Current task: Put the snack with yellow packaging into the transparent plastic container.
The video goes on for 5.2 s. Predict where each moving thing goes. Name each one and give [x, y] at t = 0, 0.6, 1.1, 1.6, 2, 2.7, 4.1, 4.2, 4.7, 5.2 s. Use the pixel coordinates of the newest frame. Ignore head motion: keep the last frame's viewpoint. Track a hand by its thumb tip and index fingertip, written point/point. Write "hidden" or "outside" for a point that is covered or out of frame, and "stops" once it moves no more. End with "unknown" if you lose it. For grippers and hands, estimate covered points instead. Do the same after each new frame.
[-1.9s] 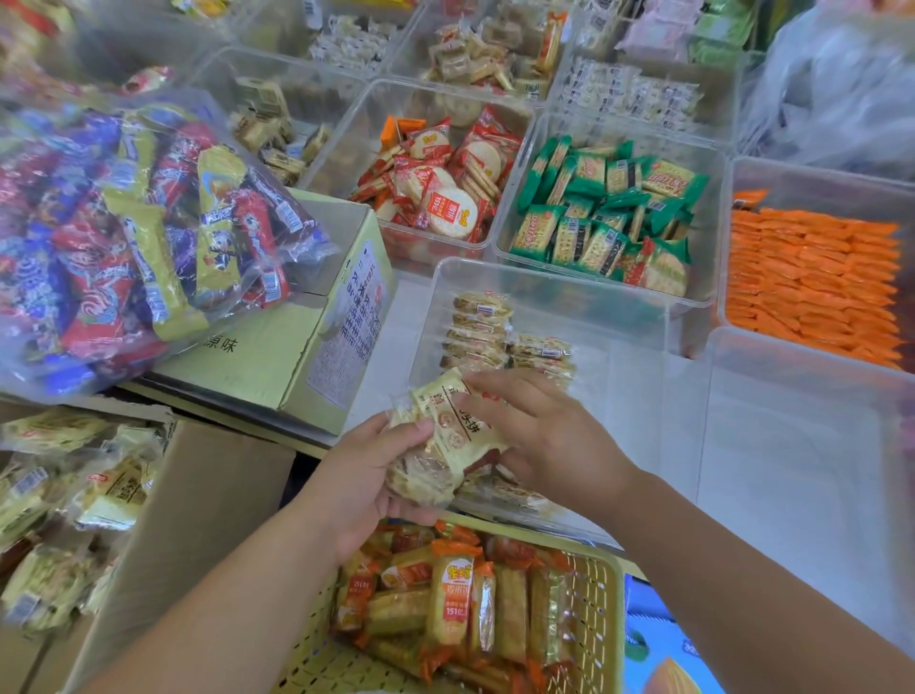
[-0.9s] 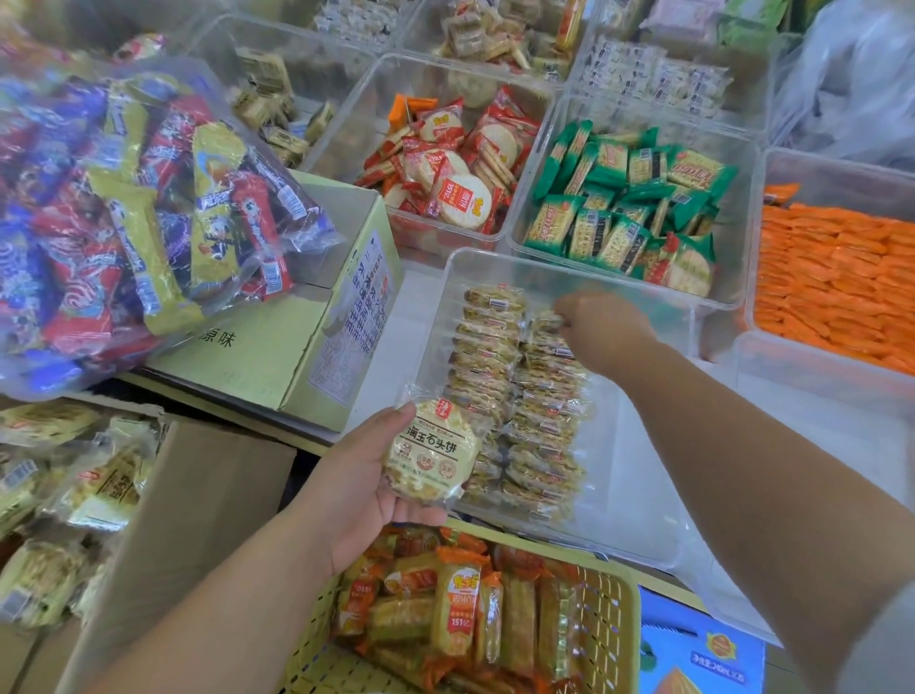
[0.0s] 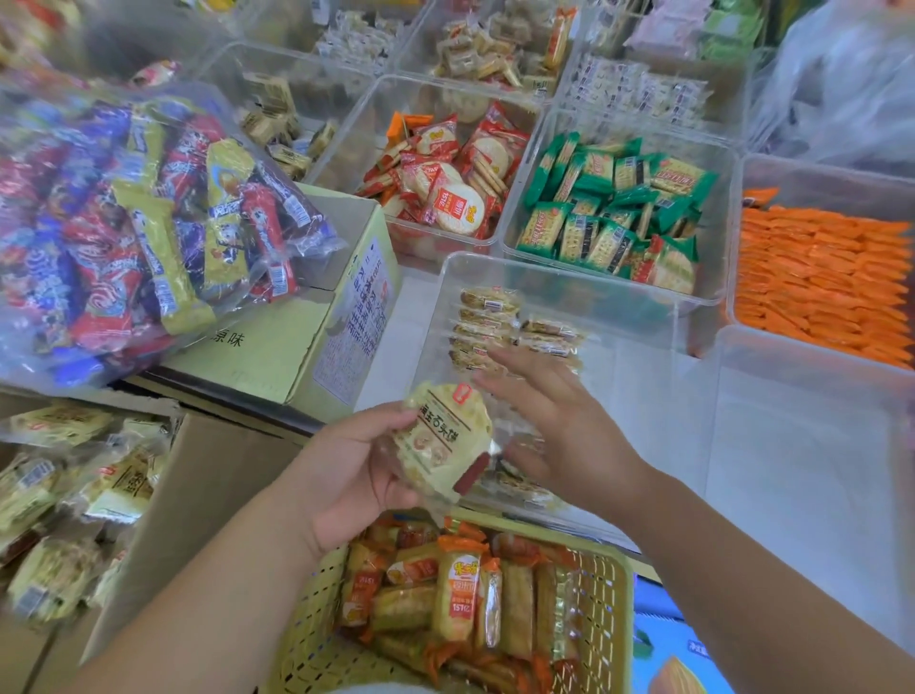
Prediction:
yellow wrapped cracker packet: [445, 438] [598, 293] [551, 311] [557, 316] [545, 312] [546, 316] [548, 314] [548, 314] [548, 314] hidden
left hand: [420, 419]/[449, 425] [450, 457]/[400, 384] [443, 454]/[403, 380] [440, 450]/[404, 379] [440, 450]/[404, 376] [440, 459]/[406, 381] [440, 455]/[403, 387] [442, 454]/[402, 386] [308, 540]/[299, 469] outside
right hand: [498, 441]/[475, 373] [600, 313]/[618, 313] [563, 319]/[571, 310] [577, 300]/[573, 312] [549, 301]/[571, 315] [535, 305]/[573, 329] [542, 400]/[561, 421] [534, 400]/[552, 420] [449, 439]/[489, 385] outside/[19, 603]

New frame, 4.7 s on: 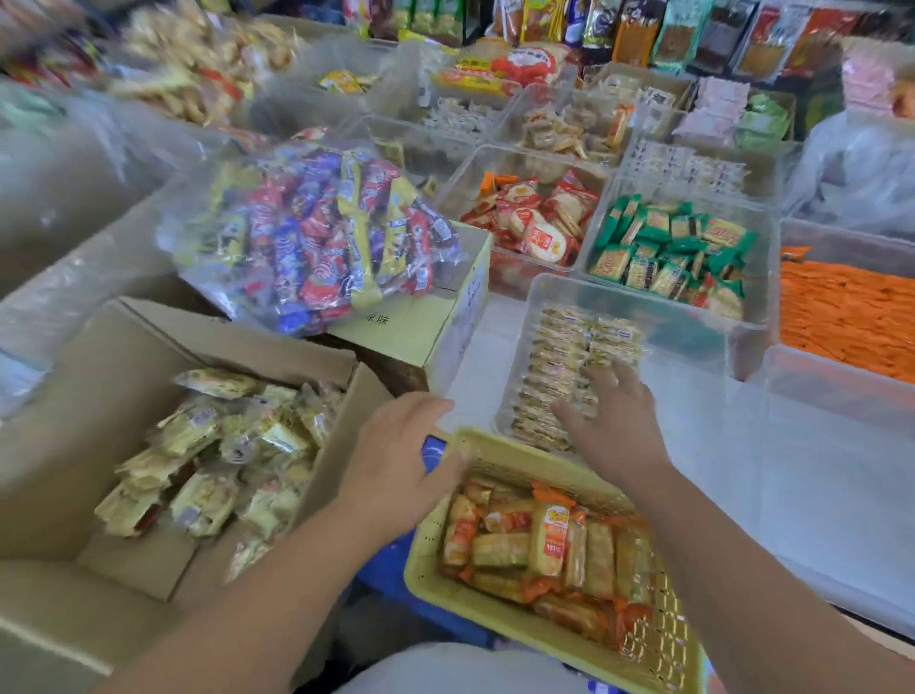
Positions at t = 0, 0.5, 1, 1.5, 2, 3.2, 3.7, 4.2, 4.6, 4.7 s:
yellow wrapped cracker packet: hidden [145, 435] [185, 425] [192, 423] [195, 434] [106, 433] [380, 439] [530, 512] [557, 472] [575, 473]
yellow wrapped cracker packet: hidden hidden [164, 472] [175, 472] [194, 482] [100, 509] [298, 494] [457, 477] [506, 474] [509, 470]
yellow wrapped cracker packet: hidden [214, 503] [214, 503] [196, 519] [209, 528] [89, 541] [335, 545] [483, 563] [517, 546] [514, 544]
left hand: [466, 445]/[450, 403] [150, 496]/[131, 463] [155, 422]/[146, 456] [188, 421]/[187, 469] [203, 451]/[200, 473] [112, 486]/[137, 442] [324, 532]/[305, 485] [462, 505]/[471, 490] [521, 489]/[521, 468] [517, 487]/[516, 463]
right hand: [556, 398]/[583, 365] [191, 530]/[231, 485] [216, 511]/[276, 494] [220, 509]/[277, 501] [229, 508]/[278, 502] [90, 452]/[172, 398] [388, 459]/[391, 420] [579, 550]/[561, 502] [577, 526]/[564, 461] [568, 516]/[568, 450]

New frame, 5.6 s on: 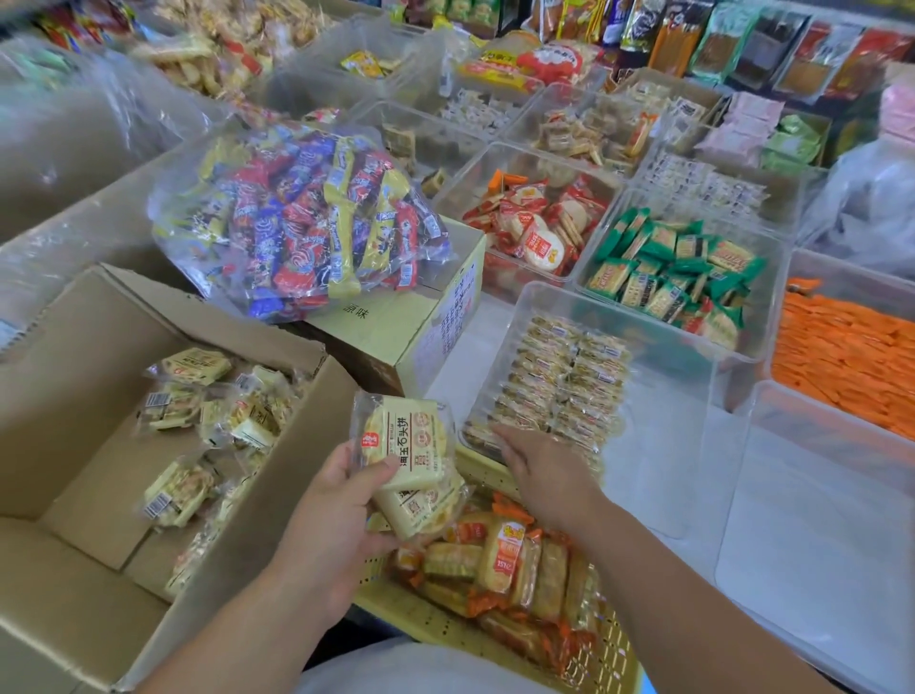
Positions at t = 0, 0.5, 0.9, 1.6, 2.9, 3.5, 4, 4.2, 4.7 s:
yellow wrapped cracker packet: [403, 441] [414, 438] [457, 451] [573, 378] hidden hidden hidden hidden hidden
yellow wrapped cracker packet: [425, 505] [432, 511] [457, 532] [421, 474] [441, 450] [603, 403] [511, 406] [498, 410] hidden
left hand: [392, 460]/[399, 439] [401, 462]/[414, 436] [476, 495]/[456, 444] [408, 497]/[406, 440] [430, 446]/[408, 373] [510, 447]/[464, 376] [499, 445]/[459, 415] [498, 445]/[461, 411] [373, 509]/[363, 461]
right hand: [502, 442]/[490, 423] [509, 459]/[500, 419] [491, 478]/[489, 422] [567, 385]/[570, 357] [538, 448]/[498, 446] [612, 396]/[611, 394] [513, 400]/[510, 392] [515, 402]/[508, 405] [484, 410]/[499, 381]

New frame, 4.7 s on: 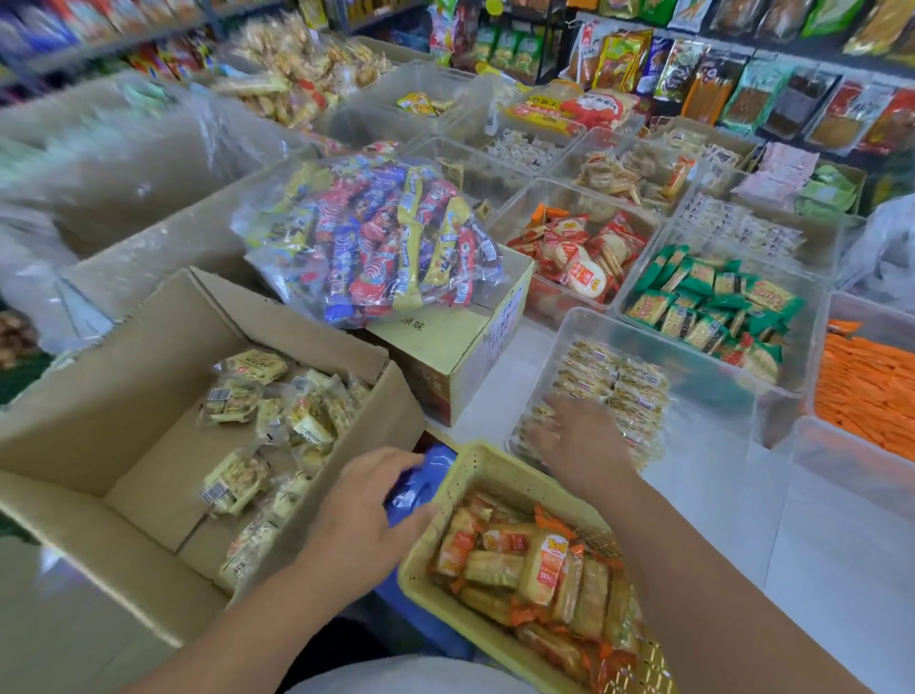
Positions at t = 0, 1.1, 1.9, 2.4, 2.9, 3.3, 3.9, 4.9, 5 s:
yellow wrapped cracker packet: hidden hidden [272, 502] [272, 502] [272, 502] [273, 510] [255, 508] [230, 483] [277, 494]
yellow wrapped cracker packet: hidden [297, 482] [297, 482] [297, 482] [297, 482] [295, 483] [291, 471] [235, 403] [272, 411]
yellow wrapped cracker packet: [234, 482] [224, 504] [237, 496] [260, 503] [261, 485] [269, 490] [268, 487] [182, 438] [221, 448]
left hand: [430, 504]/[421, 458] [251, 483]/[250, 486] [274, 480]/[287, 495] [298, 493]/[297, 494] [268, 458]/[295, 485] [290, 477]/[300, 500] [286, 480]/[300, 481] [170, 403]/[247, 401] [209, 414]/[276, 405]
right hand: [532, 421]/[545, 396] [280, 503]/[285, 476] [265, 500]/[284, 472] [269, 503]/[285, 472] [268, 502]/[285, 473] [264, 500]/[285, 471] [269, 503]/[286, 474] [220, 554]/[252, 448] [281, 557]/[292, 473]

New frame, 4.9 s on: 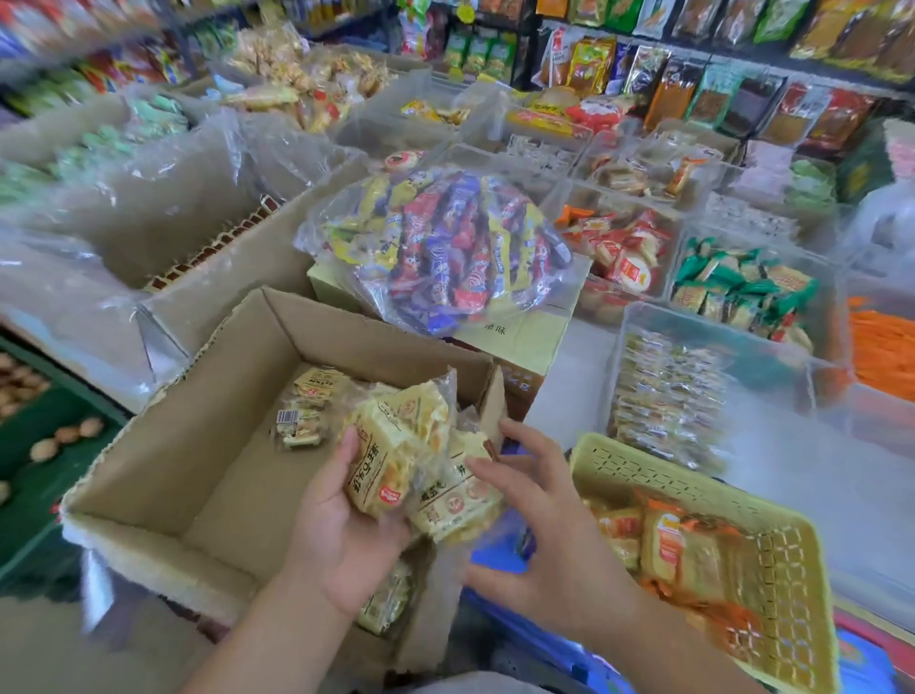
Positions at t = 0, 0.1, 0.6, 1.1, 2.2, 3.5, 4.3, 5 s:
yellow wrapped cracker packet: [457, 495] [501, 501] [692, 537] [762, 457] [697, 398] hidden hidden hidden
yellow wrapped cracker packet: [420, 418] [457, 422] [640, 449] [663, 409] [640, 426] [714, 333] [642, 382] hidden
yellow wrapped cracker packet: [382, 458] [420, 463] [605, 488] [632, 441] [614, 444] [645, 441] [609, 446] [695, 382]
left hand: [371, 424]/[413, 416] [403, 432]/[448, 417] [595, 449]/[607, 440] [624, 407]/[632, 403] [612, 430]/[593, 416] [616, 400]/[632, 409] [584, 414]/[597, 422] [718, 410]/[683, 361]
right hand: [453, 566]/[464, 459] [507, 562]/[504, 480] [644, 591]/[627, 466] [726, 463]/[713, 455] [683, 397]/[667, 379] [744, 332]/[724, 328] [650, 384]/[641, 371] [724, 405]/[677, 377]

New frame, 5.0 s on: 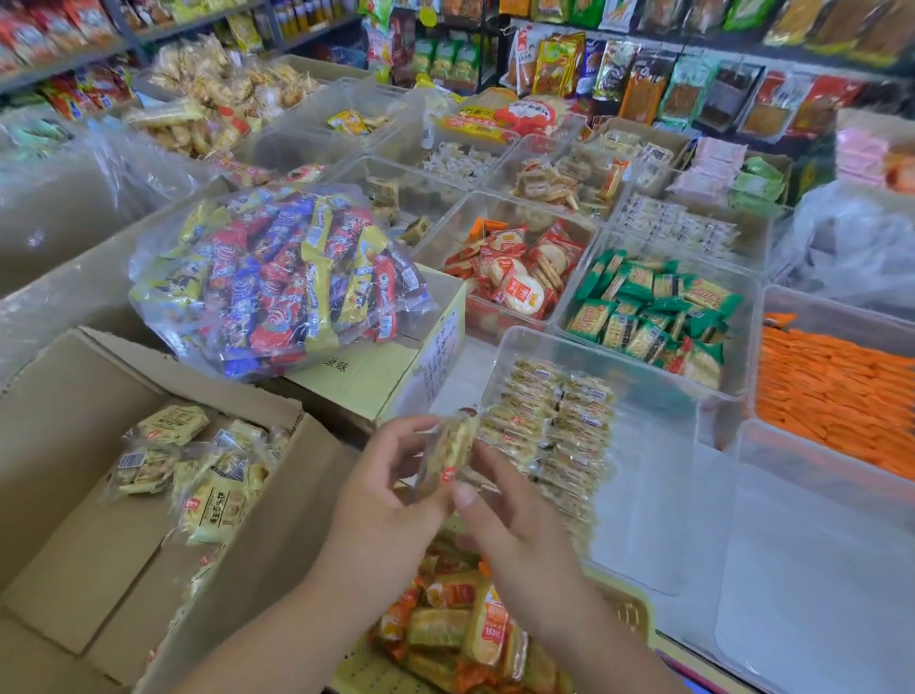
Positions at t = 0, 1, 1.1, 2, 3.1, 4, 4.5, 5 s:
yellow wrapped cracker packet: [449, 451] [501, 419] [499, 417] hidden hidden hidden hidden hidden
bunch of yellow cracker packets: [157, 448] [157, 448] [157, 448] [157, 448] [157, 451] [174, 487] [160, 497] [28, 524]
left hand: [462, 488]/[443, 423] [509, 489]/[507, 437] [507, 491]/[506, 438] [221, 538]/[214, 506] [176, 444]/[162, 454] [171, 502]/[205, 455] [164, 500]/[191, 460] [40, 524]/[71, 486]
right hand: [455, 487]/[454, 438] [502, 407]/[504, 389] [501, 407]/[502, 390] [224, 528]/[256, 480] [158, 540]/[220, 527] [143, 560]/[229, 534] [168, 559]/[252, 528] [207, 562]/[241, 529]

